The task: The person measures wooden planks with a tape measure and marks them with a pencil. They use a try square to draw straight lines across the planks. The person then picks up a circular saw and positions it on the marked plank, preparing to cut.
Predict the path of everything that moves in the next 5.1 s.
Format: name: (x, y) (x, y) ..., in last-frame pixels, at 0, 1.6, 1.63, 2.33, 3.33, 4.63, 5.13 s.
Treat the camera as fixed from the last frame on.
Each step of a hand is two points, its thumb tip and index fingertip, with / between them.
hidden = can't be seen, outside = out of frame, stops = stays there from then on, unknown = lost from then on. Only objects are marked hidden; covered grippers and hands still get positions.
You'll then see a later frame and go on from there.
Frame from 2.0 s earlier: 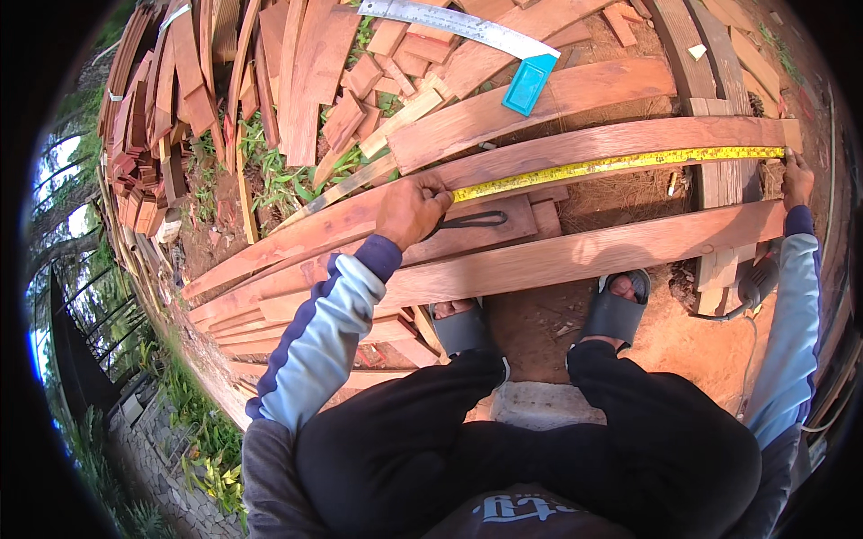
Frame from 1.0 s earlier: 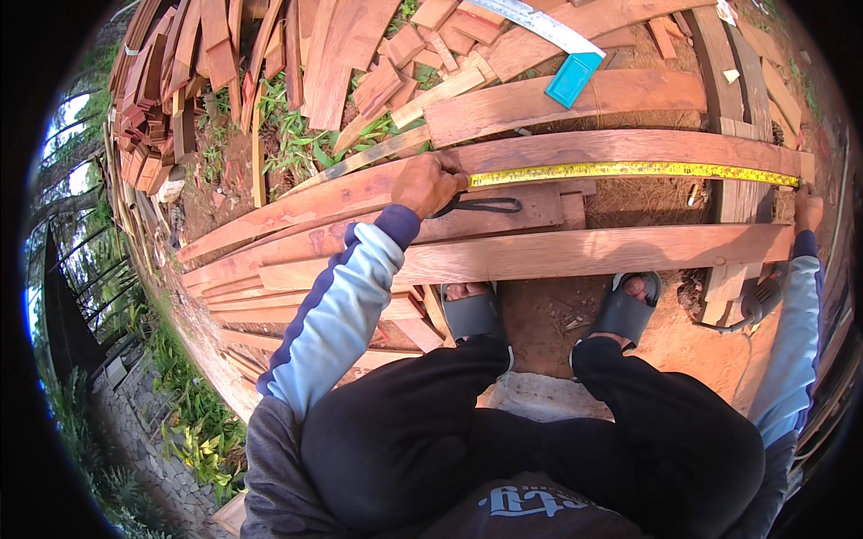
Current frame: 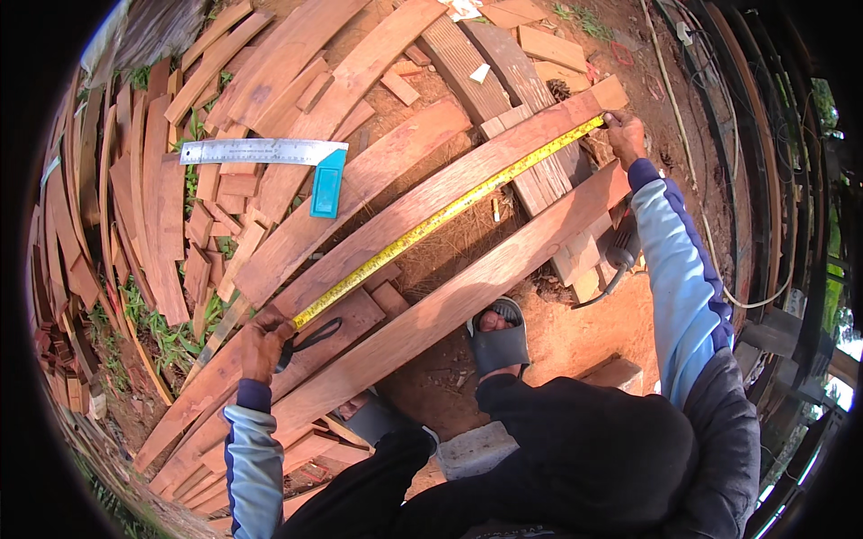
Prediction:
yellow tape measure with black case: (438, 218) (349, 284) (349, 285) (323, 305) stops
right hand: (607, 114)/(604, 113) (281, 271)/(294, 280) (281, 272)/(293, 280) (301, 292)/(308, 287) stops

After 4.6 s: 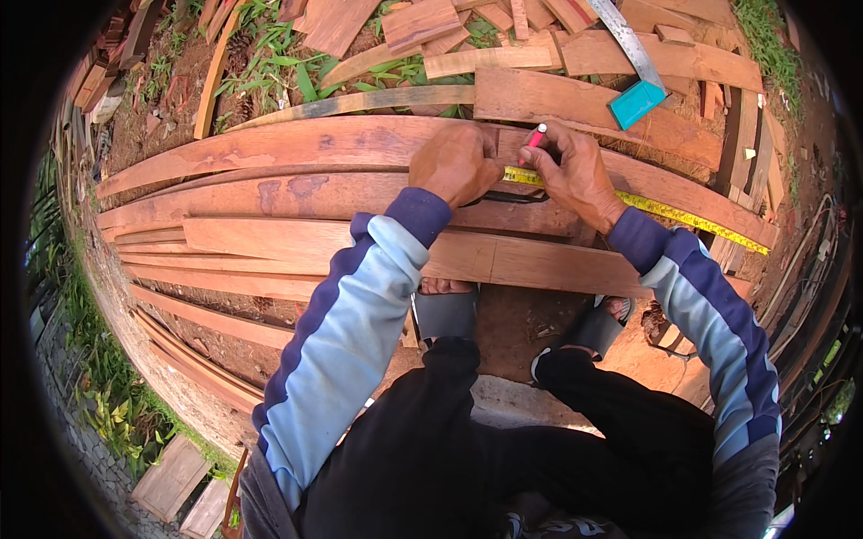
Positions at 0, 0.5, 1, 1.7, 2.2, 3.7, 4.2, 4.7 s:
yellow tape measure with black case: (523, 177) (522, 175) (525, 176) (599, 193) (661, 204) (643, 177) (615, 175) (523, 154)
red pencil: (534, 139) (534, 139) (537, 137) (638, 143) hidden (766, 227) (711, 185) (553, 113)
left hand: (493, 167)/(480, 164) (492, 169)/(483, 164) (492, 167)/(483, 162) (488, 171)/(478, 168) (478, 161)/(473, 165) (467, 146)/(460, 145) (495, 147)/(483, 143) (491, 144)/(481, 140)
right hand: (527, 151)/(536, 143) (526, 152)/(534, 146) (528, 150)/(535, 144) (627, 153)/(626, 151) (773, 259)/(778, 254) (766, 235)/(771, 221) (716, 118)/(692, 147) (538, 114)/(536, 118)

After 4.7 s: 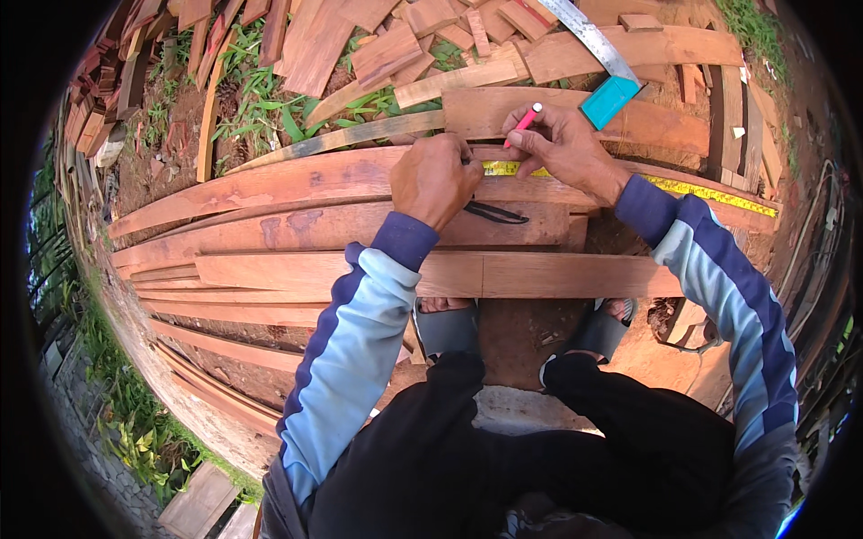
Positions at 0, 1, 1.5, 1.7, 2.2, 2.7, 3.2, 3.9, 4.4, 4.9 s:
yellow tape measure with black case: (502, 168) (497, 167) (496, 167) (496, 167) (497, 168) (584, 199) (478, 200) (354, 198) (351, 209) (348, 205)
red pencil: (523, 124) (509, 128) (505, 130) (506, 125) (504, 125) (663, 169) (700, 271) (668, 291) (682, 285) hidden
long reddish wooden plank: (502, 189) (502, 189) (502, 189) (502, 189) (502, 189) (502, 189) (502, 189) (502, 189) (502, 189) (472, 164)
right hand: (508, 128)/(508, 131) (497, 142)/(507, 147) (496, 143)/(505, 148) (495, 141)/(504, 146) (494, 143)/(502, 144) (677, 190)/(660, 157) (700, 275)/(700, 246) (667, 297)/(663, 277) (683, 292)/(675, 268) (695, 234)/(708, 191)

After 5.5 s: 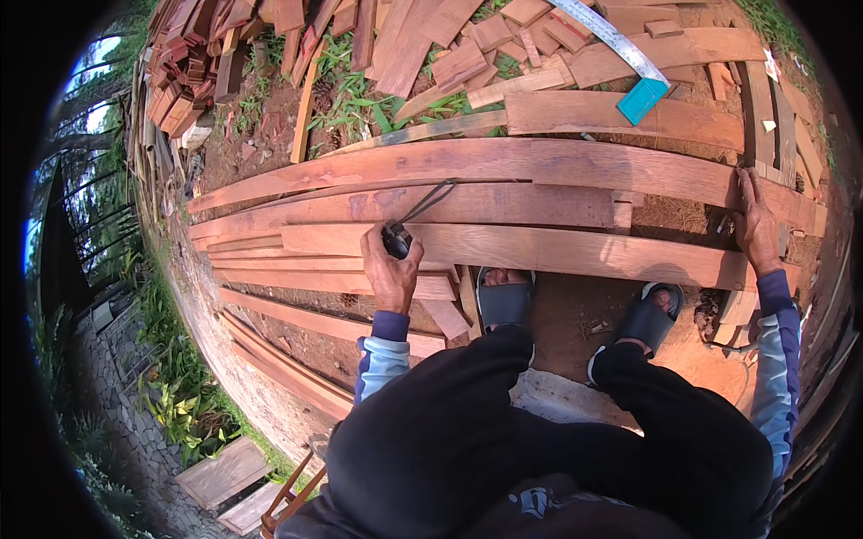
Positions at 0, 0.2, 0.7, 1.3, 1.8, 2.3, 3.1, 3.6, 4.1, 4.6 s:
yellow tape measure with black case: (396, 240) (403, 323) (419, 332) hidden hidden hidden hidden hidden hidden hidden
red pencil: hidden hidden hidden hidden (653, 261) (653, 266) (657, 257) (749, 255) (753, 236) (732, 242)
long reddish wooden plank: (526, 160) (528, 161) (540, 161) (491, 45) (675, 170) (627, 157) (643, 148) (642, 165) (645, 158) (577, 153)
left hand: (416, 241)/(387, 225) (421, 320)/(393, 311) (435, 324)/(412, 317) (659, 76)/(601, 42) (684, 209)/(713, 161) (686, 199)/(703, 150) (654, 174)/(668, 126) (665, 187)/(678, 168) (662, 185)/(680, 151) (656, 196)/(681, 150)
right hand: (743, 214)/(742, 167) (744, 213)/(742, 164) (740, 219)/(741, 168) (640, 249)/(674, 209) (651, 268)/(656, 254) (652, 265)/(652, 256) (659, 256)/(655, 252) (751, 240)/(747, 231) (751, 229)/(743, 211) (728, 230)/(723, 218)

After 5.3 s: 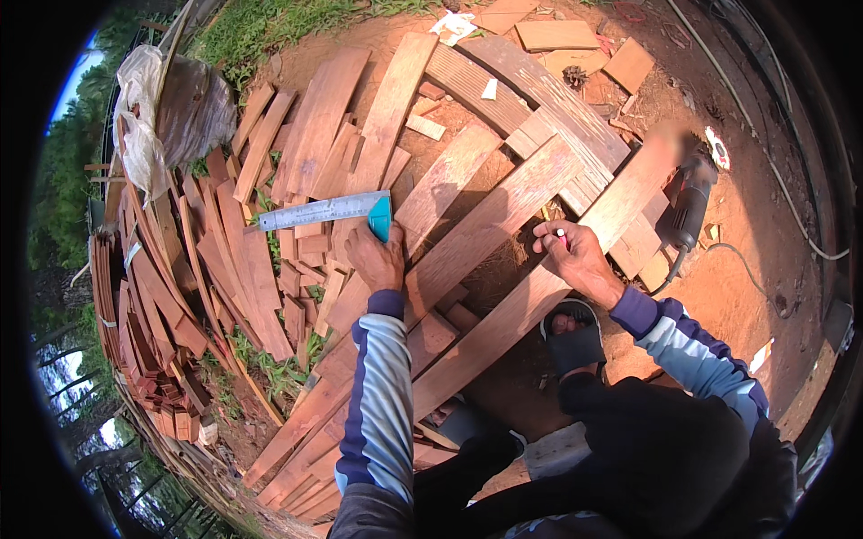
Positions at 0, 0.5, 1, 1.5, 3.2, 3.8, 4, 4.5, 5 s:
red pencil: (561, 234) (583, 207) (603, 194) (696, 213) (613, 272) (624, 278) (620, 272) (603, 276) (597, 281)
long reddish wooden plank: (425, 286) (425, 286) (416, 283) (432, 341) (452, 359) (453, 360) (453, 359) (467, 340) (467, 340)
steel try square with turquoise handle: (337, 209) (500, 148) (533, 159) (642, 144) (549, 221) (559, 222) (550, 229) stops
left hand: (393, 225)/(365, 222) (542, 241)/(523, 205) (518, 225)/(491, 177) (538, 291)/(513, 236) (588, 300)/(556, 238) (588, 298)/(561, 239) (587, 295)/(558, 238) (567, 266)/(557, 231) (563, 261)/(547, 232)
right hand: (547, 236)/(537, 235) (566, 198)/(552, 210) (586, 188)/(580, 194) (678, 198)/(671, 200) (599, 267)/(592, 272) (604, 273)/(603, 279) (601, 267)/(599, 273) (592, 275)/(586, 270) (587, 276)/(582, 270)

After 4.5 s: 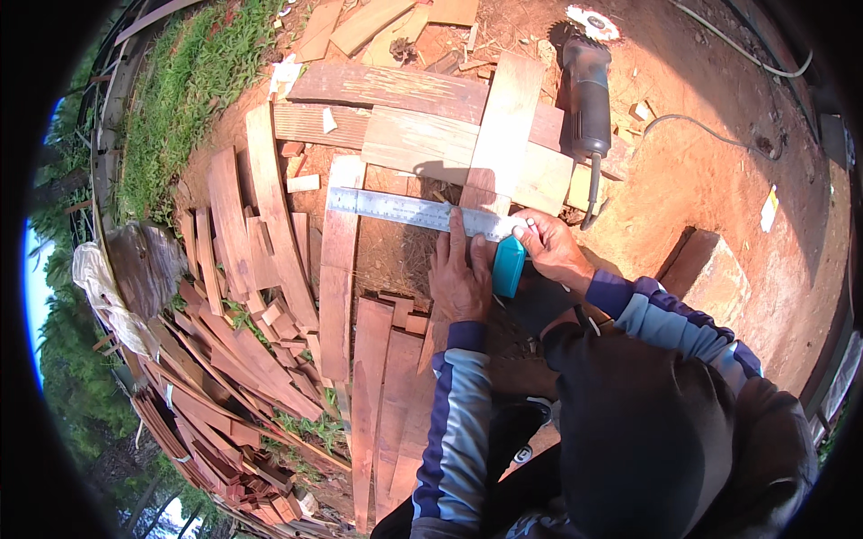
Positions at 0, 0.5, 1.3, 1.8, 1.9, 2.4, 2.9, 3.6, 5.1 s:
right hand: (517, 230)/(511, 227) (512, 234)/(506, 230) (513, 236)/(508, 233) (514, 236)/(508, 232) (515, 236)/(508, 232) (515, 235)/(510, 232) (513, 235)/(510, 232) (513, 234)/(510, 232) (506, 255)/(513, 229)

